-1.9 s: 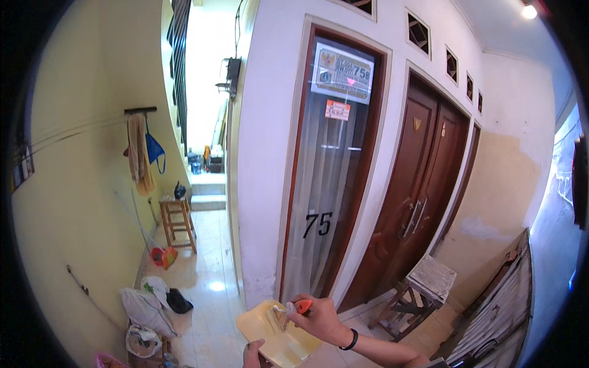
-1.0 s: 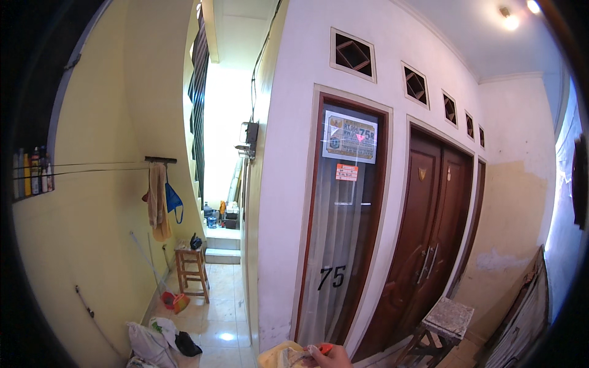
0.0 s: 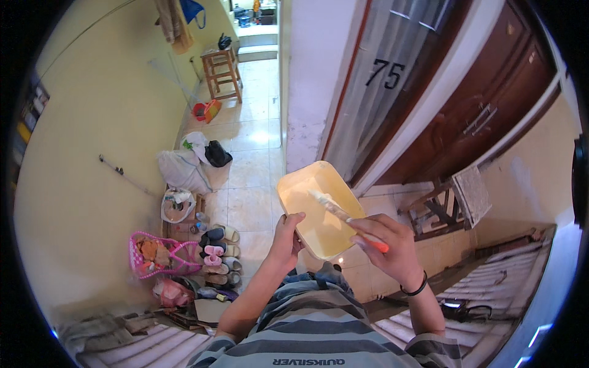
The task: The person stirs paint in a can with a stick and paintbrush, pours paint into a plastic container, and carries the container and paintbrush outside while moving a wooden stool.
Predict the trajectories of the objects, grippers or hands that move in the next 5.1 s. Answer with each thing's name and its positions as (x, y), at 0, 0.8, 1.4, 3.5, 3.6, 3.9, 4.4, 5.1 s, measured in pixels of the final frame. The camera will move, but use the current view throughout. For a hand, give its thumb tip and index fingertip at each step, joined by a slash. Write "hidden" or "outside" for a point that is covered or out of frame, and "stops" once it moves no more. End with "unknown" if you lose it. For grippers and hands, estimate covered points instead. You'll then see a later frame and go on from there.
yellow plastic paint container: (320, 210) (355, 193) (362, 180) (279, 123) (288, 123) (334, 131) (391, 121) (449, 125)
paintbrush with orange-tipped handle: (348, 219) (360, 221) (392, 219) (280, 144) (290, 147) (336, 162) (389, 148) (448, 140)
paint-stained wooden stool: (453, 202) (453, 202) (463, 195) (388, 203) (391, 204) (397, 187) (433, 162) (433, 162)
left hand: (301, 213)/(308, 211) (345, 189)/(346, 186) (364, 169)/(350, 170) (250, 112)/(264, 109) (260, 109)/(275, 107) (316, 115)/(323, 114) (381, 102)/(383, 111) (441, 109)/(441, 120)
right hand: (357, 241)/(355, 223) (446, 218)/(441, 216) (471, 208)/(468, 207) (363, 229)/(383, 242) (364, 229)/(385, 242) (369, 234)/(389, 245) (379, 248)/(397, 257) (397, 259)/(410, 269)

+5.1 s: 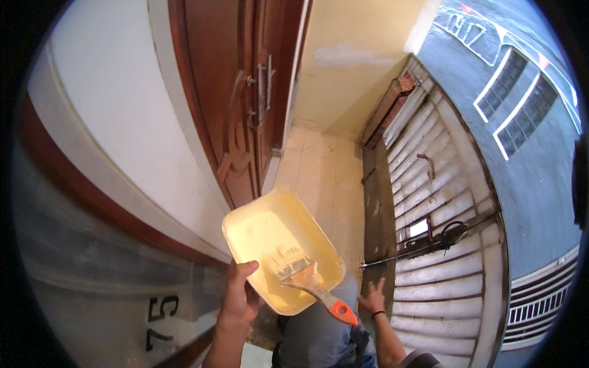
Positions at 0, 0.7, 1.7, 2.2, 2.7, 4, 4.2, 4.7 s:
yellow plastic paint container: (282, 250) (295, 217) hidden hidden hidden hidden hidden hidden
paintbrush with orange-tipped handle: (311, 285) (325, 251) hidden hidden hidden hidden hidden hidden
left hand: (253, 262)/(261, 243) (267, 224)/(272, 213) unknown
right hand: (361, 297)/(374, 283) (382, 189)/(392, 172) (428, 236)/(424, 210) unknown

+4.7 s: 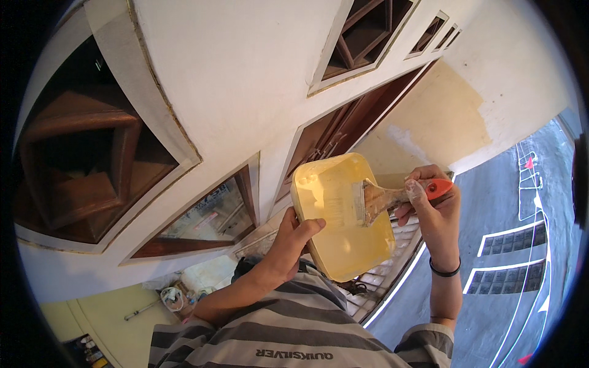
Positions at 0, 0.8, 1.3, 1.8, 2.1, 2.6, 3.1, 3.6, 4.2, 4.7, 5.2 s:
yellow plastic paint container: (342, 217) (346, 223) (347, 224) (349, 227) (344, 226) (336, 214) (336, 208) (340, 209) (342, 212) (343, 215) (345, 223)
paintbrush with orange-tipped handle: (398, 196) (384, 185) (392, 215) (380, 219) (377, 210) (403, 200) (399, 194) (401, 185) (403, 189) (361, 194) (349, 199)
left hand: (323, 221)/(318, 208) (337, 235)/(319, 216) (326, 230)/(323, 213) (330, 232)/(324, 217) (325, 235)/(318, 213) (313, 217)/(314, 205) (313, 214)/(314, 204) (316, 218)/(310, 202) (323, 217)/(318, 202) (326, 217)/(317, 204) (334, 226)/(323, 205)
right hand: (409, 185)/(407, 184) (402, 173)/(393, 181) (410, 217)/(405, 214) (386, 250)/(388, 228) (383, 240)/(386, 217) (421, 212)/(419, 197) (430, 190)/(419, 191) (400, 183)/(411, 181) (413, 188)/(414, 184) (368, 182)/(376, 185) (351, 184)/(359, 188)

